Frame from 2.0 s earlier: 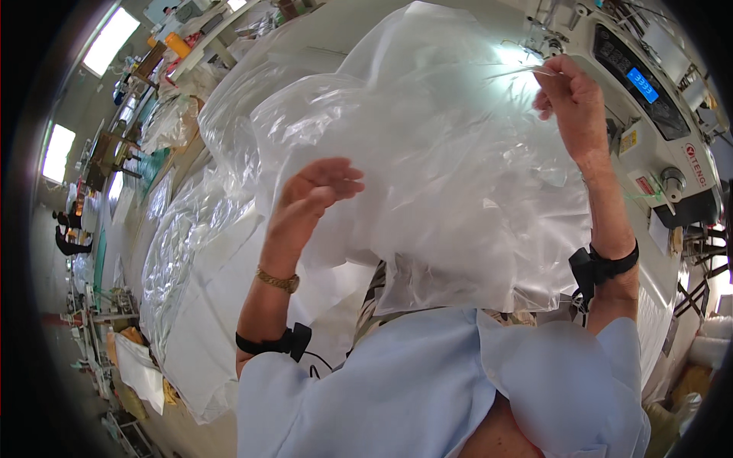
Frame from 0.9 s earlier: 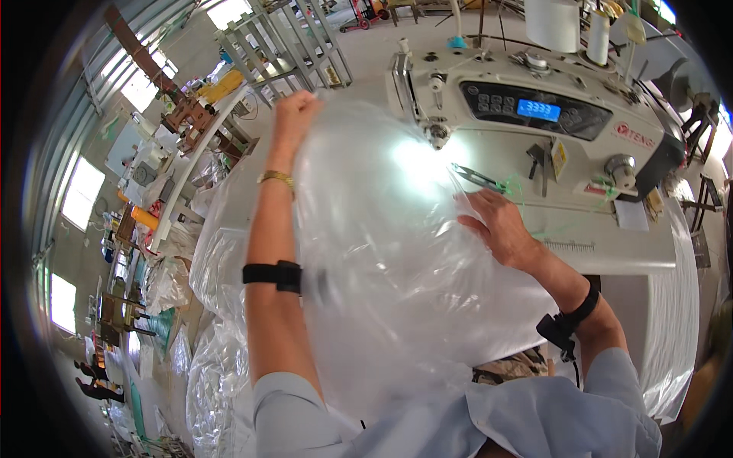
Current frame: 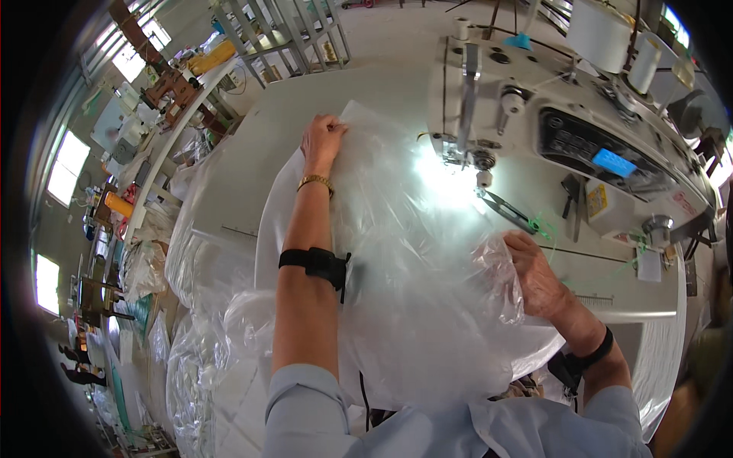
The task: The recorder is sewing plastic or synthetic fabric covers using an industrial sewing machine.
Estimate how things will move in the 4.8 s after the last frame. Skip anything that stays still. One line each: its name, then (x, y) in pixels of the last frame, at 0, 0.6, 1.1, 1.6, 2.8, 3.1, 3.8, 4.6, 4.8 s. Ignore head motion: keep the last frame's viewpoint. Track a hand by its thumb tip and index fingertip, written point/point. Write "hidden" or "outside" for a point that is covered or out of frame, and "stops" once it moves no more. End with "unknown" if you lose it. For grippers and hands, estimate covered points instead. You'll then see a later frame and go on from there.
translucent white plastic cover: (418, 269) (406, 338) (462, 414) (455, 417) (468, 441) (467, 435) (426, 416) (418, 343) (420, 329)
left hand: (345, 128)/(337, 127) (372, 178)/(368, 159) (522, 294)/(529, 245) (512, 299)/(520, 240) (568, 316)/(513, 320) (568, 308)/(506, 313) (509, 263)/(485, 275) (440, 194)/(419, 198) (449, 191)/(432, 193)
right hand: (497, 282)/(483, 257) (521, 363)/(522, 356) (538, 364)/(561, 320) (548, 306)/(538, 304) (598, 336)/(567, 299) (570, 333)/(539, 324) (504, 315)/(523, 292) (470, 242)/(469, 235) (470, 206)/(467, 201)

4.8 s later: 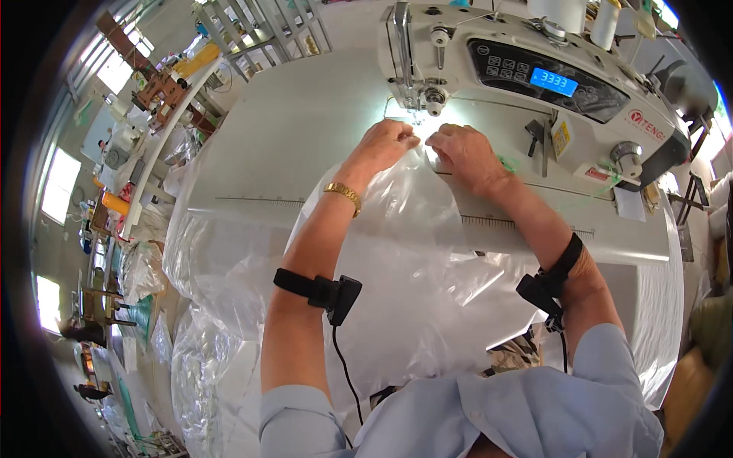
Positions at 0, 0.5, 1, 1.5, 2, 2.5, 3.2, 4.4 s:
translucent white plastic cover: (401, 275) (406, 278) (401, 277) (391, 277) (387, 275) (385, 273) (403, 253) (325, 293)
left hand: (416, 141)/(402, 145) (415, 147)/(406, 140) (422, 187)/(415, 150) (417, 184)/(414, 147) (412, 180)/(410, 146) (411, 165)/(407, 140) (360, 333)/(348, 281) (167, 326)/(169, 303)
right hand: (437, 152)/(434, 148) (422, 164)/(424, 150) (415, 167)/(423, 151) (411, 170)/(420, 146) (409, 167)/(420, 146) (415, 156)/(423, 147) (449, 152)/(447, 136) (389, 262)/(402, 241)

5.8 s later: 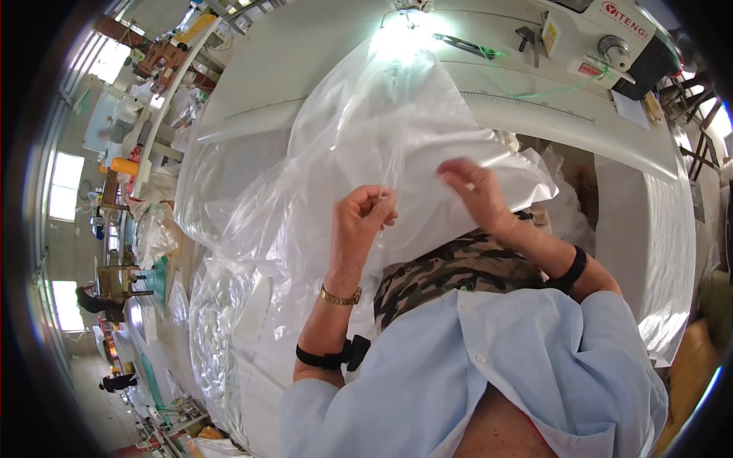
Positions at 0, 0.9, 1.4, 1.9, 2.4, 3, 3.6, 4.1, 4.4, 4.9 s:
translucent white plastic cover: (355, 160) (344, 177) (337, 200) (321, 188) (293, 167) (318, 193) (325, 178) (344, 159) (350, 151) (342, 126)
left hand: (390, 195)/(392, 193) (423, 212)/(421, 218) (423, 224)/(420, 226) (368, 219)/(364, 221) (362, 226)/(361, 224) (391, 244)/(391, 230) (371, 249)/(373, 212) (396, 240)/(411, 218) (391, 228)/(402, 210) (393, 143)/(400, 140)
right hand: (444, 180)/(441, 170) (450, 224)/(463, 222) (435, 292)/(439, 285) (427, 219)/(419, 208) (322, 233)/(315, 227) (430, 78)/(408, 75) (404, 71)/(402, 67) (410, 64)/(411, 53) (408, 70)/(414, 56) (409, 73)/(414, 55)

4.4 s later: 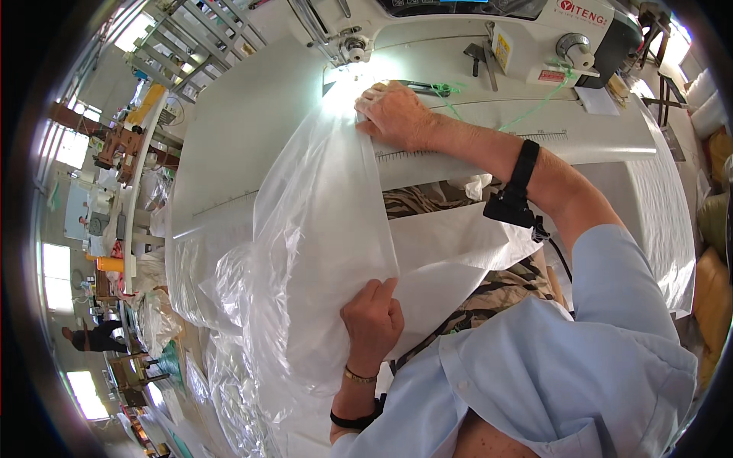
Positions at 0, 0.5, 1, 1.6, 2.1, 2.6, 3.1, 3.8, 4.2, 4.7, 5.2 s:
translucent white plastic cover: (326, 235) (312, 211) (297, 217) (304, 229) (327, 228) (329, 222) (325, 219) (332, 220) stops
left hand: (387, 300)/(394, 281) (367, 220)/(373, 214) (353, 130)/(354, 136) (422, 168)/(385, 111) unknown
right hand: (363, 128)/(365, 110) (364, 133)/(364, 109) (368, 124)/(362, 107) (389, 127)/(365, 100) (388, 118)/(361, 99) (381, 117)/(361, 101) (384, 116)/(367, 103) (378, 111)/(367, 103) stops

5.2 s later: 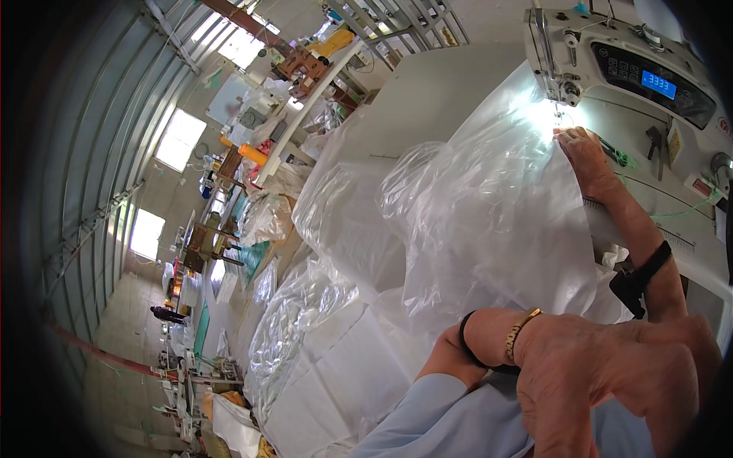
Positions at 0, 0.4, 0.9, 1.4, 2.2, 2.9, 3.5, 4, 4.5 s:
translucent white plastic cover: (493, 223) (494, 222) (494, 224) (489, 224) (491, 223) (483, 211) (474, 212) (474, 212) (468, 213)
left hand: (543, 451)/(602, 457) (546, 455)/(601, 457) outside outside outside (626, 221)/(635, 186) (632, 234)/(635, 211) (636, 250)/(640, 227) (639, 248)/(640, 232)

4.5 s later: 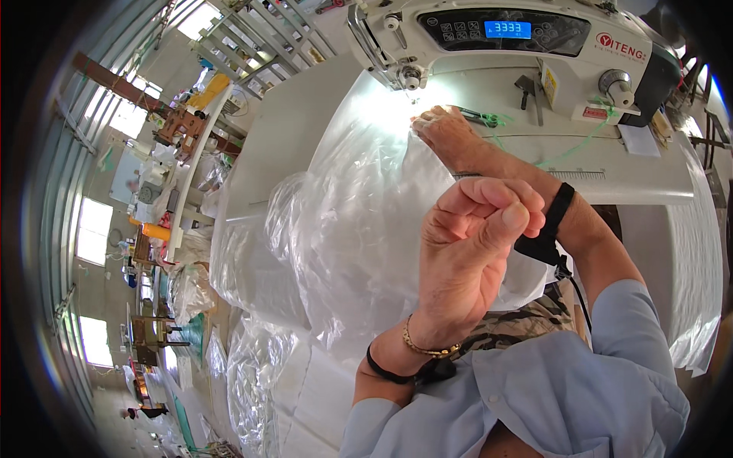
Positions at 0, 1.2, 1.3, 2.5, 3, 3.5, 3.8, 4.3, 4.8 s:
translucent white plastic cover: (355, 229) (361, 227) (360, 225) (382, 218) (383, 238) (391, 244) (418, 222) (367, 224) (334, 222)
left hand: (513, 218)/(507, 200) (488, 182)/(515, 172) (494, 185)/(517, 178) (423, 304)/(431, 317) (308, 347)/(314, 350) (408, 347)/(360, 342) (398, 303)/(367, 310) (191, 291)/(180, 299) (225, 347)/(208, 336)
right hand: (422, 135)/(422, 132) (422, 133)/(420, 129) (423, 133)/(421, 129) (427, 138)/(420, 132) (481, 180)/(464, 155) (485, 258)/(488, 234) (562, 220)/(537, 212) (545, 228)/(519, 223) (448, 313)/(443, 296)

